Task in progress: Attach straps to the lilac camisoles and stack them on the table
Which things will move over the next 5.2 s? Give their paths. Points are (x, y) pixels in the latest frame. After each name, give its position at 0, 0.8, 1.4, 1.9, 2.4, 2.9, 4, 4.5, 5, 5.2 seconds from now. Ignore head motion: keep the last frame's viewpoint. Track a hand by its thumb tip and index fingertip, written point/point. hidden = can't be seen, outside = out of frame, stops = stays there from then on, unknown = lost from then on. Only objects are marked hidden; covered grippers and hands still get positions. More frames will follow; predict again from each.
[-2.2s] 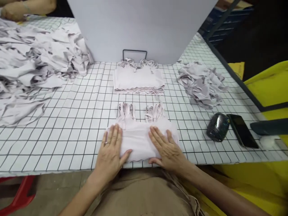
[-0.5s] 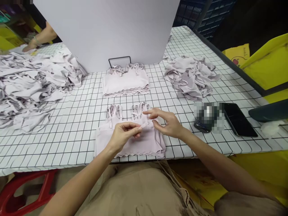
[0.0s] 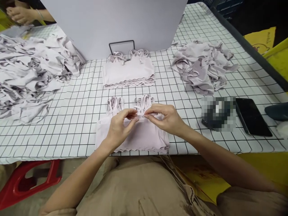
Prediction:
stack of lilac camisoles: (133, 134) (133, 134) (133, 134) (133, 134) (133, 134) (133, 134) (132, 129) (131, 131) (130, 111) (124, 82)
left hand: (140, 120)/(138, 115) (138, 122)/(135, 125) (138, 122)/(136, 126) (138, 123)/(136, 125) (138, 122)/(136, 122) (136, 138)/(138, 122) (107, 133)/(100, 132) (109, 136)/(105, 132) (98, 110)/(95, 101) (90, 78)/(85, 70)
right hand: (145, 116)/(144, 118) (136, 120)/(137, 123) (139, 119)/(141, 125) (139, 115)/(143, 116) (141, 93)/(144, 95) (140, 143)/(143, 124) (150, 131)/(164, 129) (150, 135)/(154, 126) (153, 109)/(156, 105) (150, 75)/(152, 72)

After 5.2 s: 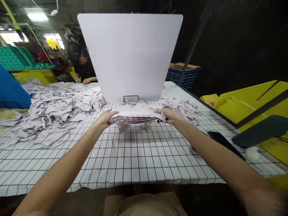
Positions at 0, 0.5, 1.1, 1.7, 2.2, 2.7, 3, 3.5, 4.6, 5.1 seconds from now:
stack of lilac camisoles: (137, 116) (134, 99) (135, 109) stops
lilac camisole: hidden hidden hidden (181, 118) (169, 126) (152, 134) (153, 135) (151, 132) (142, 138) (137, 139)
small heap of lilac camisoles: (182, 109) (182, 109) (182, 109) (182, 109) (182, 109) (180, 106) (178, 109) (179, 119) stops
left hand: (119, 112)/(115, 108) (122, 98)/(119, 94) (124, 109)/(119, 101) (125, 117)/(123, 112) (167, 134)/(165, 128) (149, 137)/(152, 133) (149, 138)/(152, 134) (153, 129)/(150, 130) (133, 128)/(131, 130) (121, 132)/(121, 130)
right hand: (153, 113)/(154, 112) (146, 99)/(148, 97) (146, 106)/(151, 101) (175, 111)/(178, 113) (171, 110)/(171, 114) (166, 102)/(174, 95) (171, 104)/(173, 103) (162, 123)/(160, 115) (153, 123)/(155, 129) (153, 126)/(149, 125)

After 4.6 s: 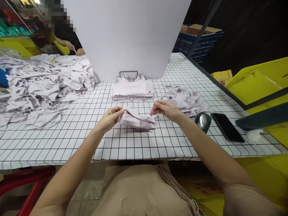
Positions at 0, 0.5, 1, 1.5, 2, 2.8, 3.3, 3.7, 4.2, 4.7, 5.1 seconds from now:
lilac camisole: (137, 121) (133, 121) (133, 125) (133, 125) (127, 114) (146, 99) (131, 97) (136, 135) (137, 137) (136, 138) (133, 137)
left hand: (127, 110)/(126, 112) (114, 115)/(114, 112) (115, 132)/(114, 131) (125, 116)/(125, 113) (124, 102)/(122, 105) (96, 99)/(91, 92) (101, 99)/(101, 99) (108, 145)/(115, 146) (116, 112)/(118, 111) (123, 114)/(120, 115) (120, 114)/(122, 116)
right hand: (152, 104)/(154, 111) (151, 108)/(147, 106) (153, 134)/(153, 131) (137, 113)/(137, 113) (128, 110)/(134, 109) (184, 64)/(182, 69) (161, 98)/(159, 98) (163, 148)/(160, 148) (127, 104)/(125, 105) (125, 105)/(128, 106) (129, 105)/(130, 107)

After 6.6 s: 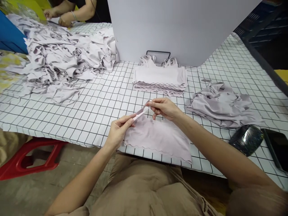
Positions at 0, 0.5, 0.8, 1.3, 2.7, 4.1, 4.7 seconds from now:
left hand: (135, 119)/(136, 115) (145, 117)/(141, 114) (148, 124)/(147, 120) (151, 128)/(149, 126) (154, 125)/(150, 128) (130, 129)/(131, 127) (137, 126)/(132, 122)
right hand: (148, 104)/(147, 106) (142, 117)/(141, 118) (153, 112)/(153, 115) (156, 120)/(155, 123) (154, 123)/(154, 127) (166, 149)/(164, 131) (182, 135)/(183, 127)

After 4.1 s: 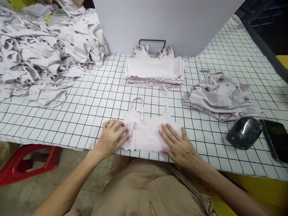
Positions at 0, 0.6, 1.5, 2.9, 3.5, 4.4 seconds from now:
lilac camisole: (149, 134) (153, 134) (155, 136) (156, 139) (159, 138) (155, 138)
left hand: (124, 130)/(125, 127) (131, 127)/(125, 122) (141, 136)/(149, 124) (168, 109)/(165, 107) (178, 108)/(178, 104) (167, 111)/(170, 111)
right hand: (162, 148)/(160, 130) (179, 133)/(179, 123) (178, 109)/(176, 107) (178, 102)/(179, 104) (179, 98)/(182, 100) (180, 96)/(182, 98)

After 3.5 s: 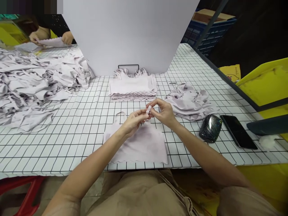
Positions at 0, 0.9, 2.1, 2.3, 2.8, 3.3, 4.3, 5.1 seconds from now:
left hand: (149, 116)/(151, 112) (144, 119)/(146, 119) (147, 138)/(144, 135) (148, 137)/(145, 137) stops
right hand: (150, 108)/(152, 109) (152, 106)/(153, 108) (150, 130)/(150, 133) (149, 131)/(150, 135) (148, 133)/(149, 136) stops

